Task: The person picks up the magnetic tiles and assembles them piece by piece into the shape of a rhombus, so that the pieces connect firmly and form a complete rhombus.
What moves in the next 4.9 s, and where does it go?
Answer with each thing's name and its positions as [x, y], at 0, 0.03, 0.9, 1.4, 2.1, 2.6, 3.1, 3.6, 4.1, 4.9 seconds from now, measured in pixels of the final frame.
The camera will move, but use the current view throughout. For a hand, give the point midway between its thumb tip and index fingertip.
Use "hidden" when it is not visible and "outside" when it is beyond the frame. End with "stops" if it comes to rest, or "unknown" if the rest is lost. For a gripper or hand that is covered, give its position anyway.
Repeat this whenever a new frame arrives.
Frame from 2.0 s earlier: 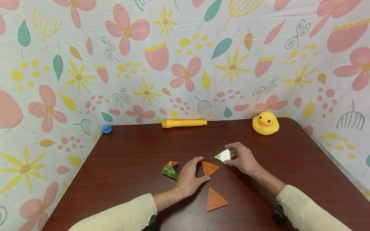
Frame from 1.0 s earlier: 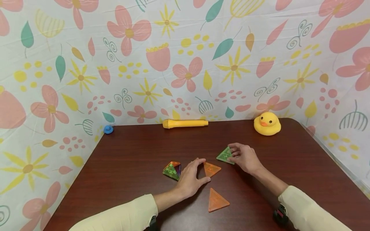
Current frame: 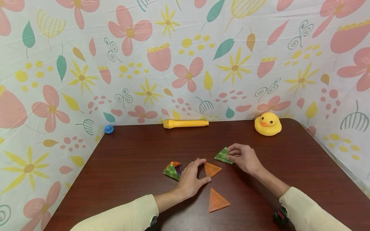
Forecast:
green triangular magnetic tile: [224, 156] [223, 156] [215, 159] [213, 160] [213, 160] [214, 162] [214, 162] [211, 169] stops
right hand: [232, 154] [232, 155] [224, 160] [223, 162] [221, 161] [222, 161] [220, 172] [221, 177] [219, 171] [215, 170]

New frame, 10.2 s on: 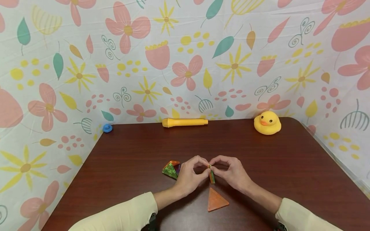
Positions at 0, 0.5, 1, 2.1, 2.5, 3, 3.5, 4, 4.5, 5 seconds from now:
green triangular magnetic tile: [212, 175] [212, 177] [212, 175] [216, 165] [216, 165] [214, 161] [212, 159] stops
left hand: [216, 168] [216, 169] [213, 171] [214, 177] [215, 175] [214, 172] [214, 168] [214, 166] stops
right hand: [214, 168] [214, 169] [215, 169] [218, 164] [219, 164] [217, 161] stops

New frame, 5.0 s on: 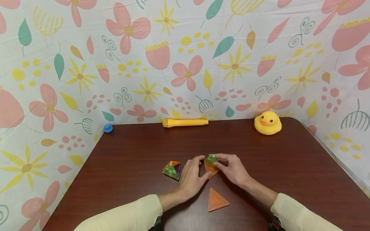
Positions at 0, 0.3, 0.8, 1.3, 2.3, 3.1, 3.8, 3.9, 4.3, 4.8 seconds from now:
right hand: [218, 161] [217, 161] [218, 159] [220, 159] [217, 194] [218, 197] stops

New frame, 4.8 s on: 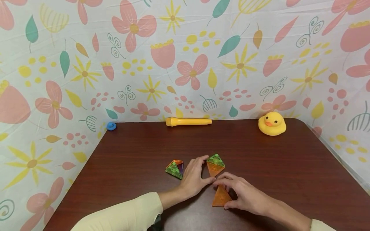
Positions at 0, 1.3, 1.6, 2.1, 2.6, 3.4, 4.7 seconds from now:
orange triangular magnetic tile: [221, 198] [220, 183] [220, 171] [219, 169] stops
right hand: [223, 197] [229, 180] [230, 170] [229, 167] [225, 168] [225, 167] [225, 165]

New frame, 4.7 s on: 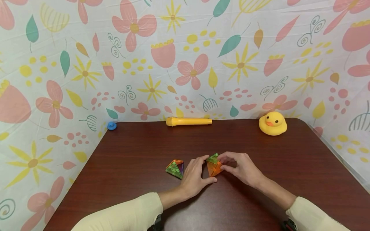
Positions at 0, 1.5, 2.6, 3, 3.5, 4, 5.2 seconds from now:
left hand: [219, 167] [219, 167] [219, 167] [216, 167] [206, 154] [188, 155] [181, 166]
right hand: [225, 165] [225, 167] [219, 167] [216, 167] [214, 168] [214, 168] [219, 168]

